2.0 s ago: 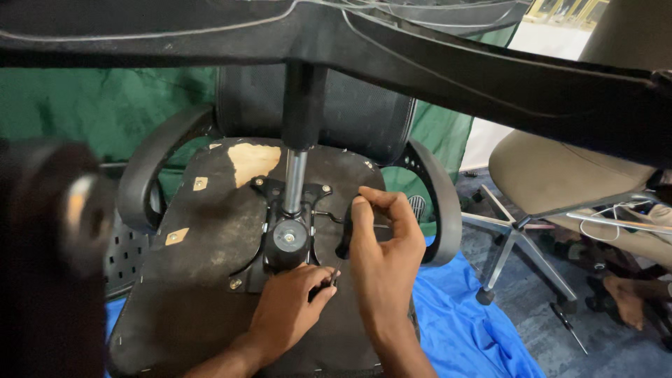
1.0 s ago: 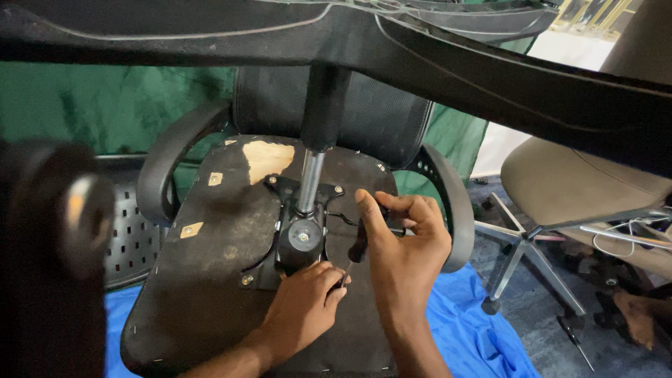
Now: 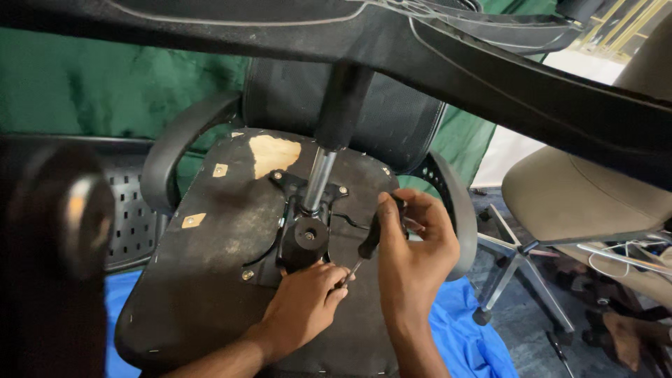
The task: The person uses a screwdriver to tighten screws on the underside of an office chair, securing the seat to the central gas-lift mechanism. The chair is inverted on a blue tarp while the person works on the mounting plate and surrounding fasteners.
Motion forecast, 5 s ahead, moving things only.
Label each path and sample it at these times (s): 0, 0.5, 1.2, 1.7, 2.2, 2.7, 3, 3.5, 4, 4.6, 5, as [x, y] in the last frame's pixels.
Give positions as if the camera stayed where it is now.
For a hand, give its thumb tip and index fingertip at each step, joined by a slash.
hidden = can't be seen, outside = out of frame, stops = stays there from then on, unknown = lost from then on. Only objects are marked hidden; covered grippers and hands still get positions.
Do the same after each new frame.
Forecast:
black-handled screwdriver: [370, 242] [371, 245] [368, 246] [366, 248] [371, 248] [370, 246] [374, 244] [369, 247] [366, 246] [366, 247] [360, 252]
right hand: [385, 197]/[395, 198] [384, 198]/[398, 213] [387, 200]/[395, 204] [386, 201]/[399, 208] [390, 198]/[402, 206] [387, 201]/[396, 199] [398, 206]/[401, 201] [391, 206]/[396, 204] [383, 205]/[389, 202] [387, 209]/[392, 206] [374, 200]/[387, 210]

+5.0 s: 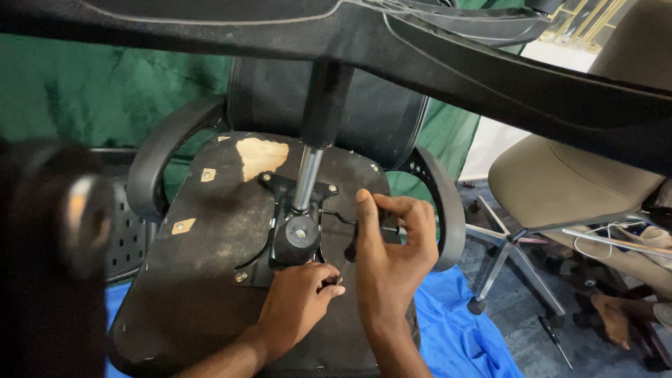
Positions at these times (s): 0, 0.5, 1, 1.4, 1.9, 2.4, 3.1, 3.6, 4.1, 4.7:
black-handled screwdriver: [352, 248] [357, 240] [359, 235] [365, 235] [362, 237] [362, 236] [355, 241] [358, 235] [355, 237] [361, 238]
right hand: [363, 197]/[376, 206] [381, 196]/[375, 191] [373, 194]/[380, 188] [378, 190]/[391, 198] [380, 190]/[388, 195] [388, 193]/[386, 191] [362, 197]/[375, 202] [377, 199]/[378, 193] [366, 199]/[372, 194] [375, 200]/[384, 201]

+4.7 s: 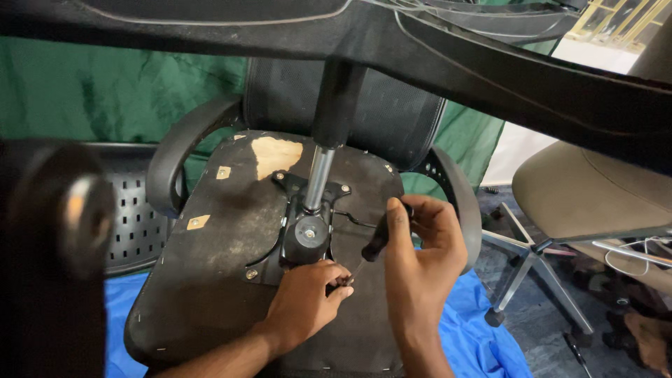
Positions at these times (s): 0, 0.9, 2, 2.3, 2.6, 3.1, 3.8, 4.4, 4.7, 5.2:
right hand: [392, 205]/[402, 206] [397, 193]/[407, 199] [383, 196]/[398, 207] [394, 203]/[398, 205] [389, 201]/[396, 207] [390, 202]/[396, 206] [412, 211]/[410, 208] [396, 204]/[406, 207] [398, 207]/[404, 200] [398, 201]/[410, 190]

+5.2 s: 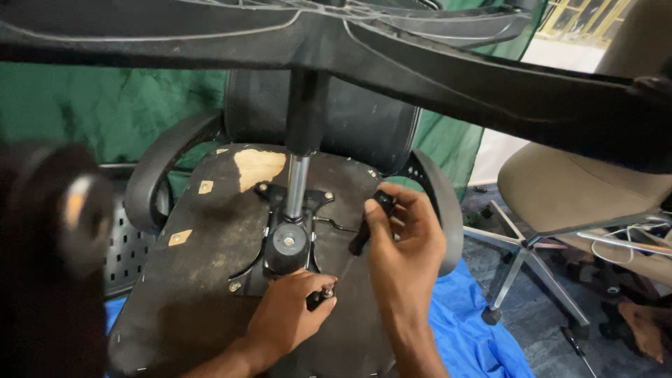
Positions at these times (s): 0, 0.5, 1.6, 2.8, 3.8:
black-handled screwdriver: [361, 237] [364, 234] [355, 239] [342, 248] [352, 241]
right hand: [371, 203]/[382, 192] [381, 202]/[391, 185] [375, 210]/[374, 197] [349, 215]/[353, 202] [377, 206]/[368, 195]

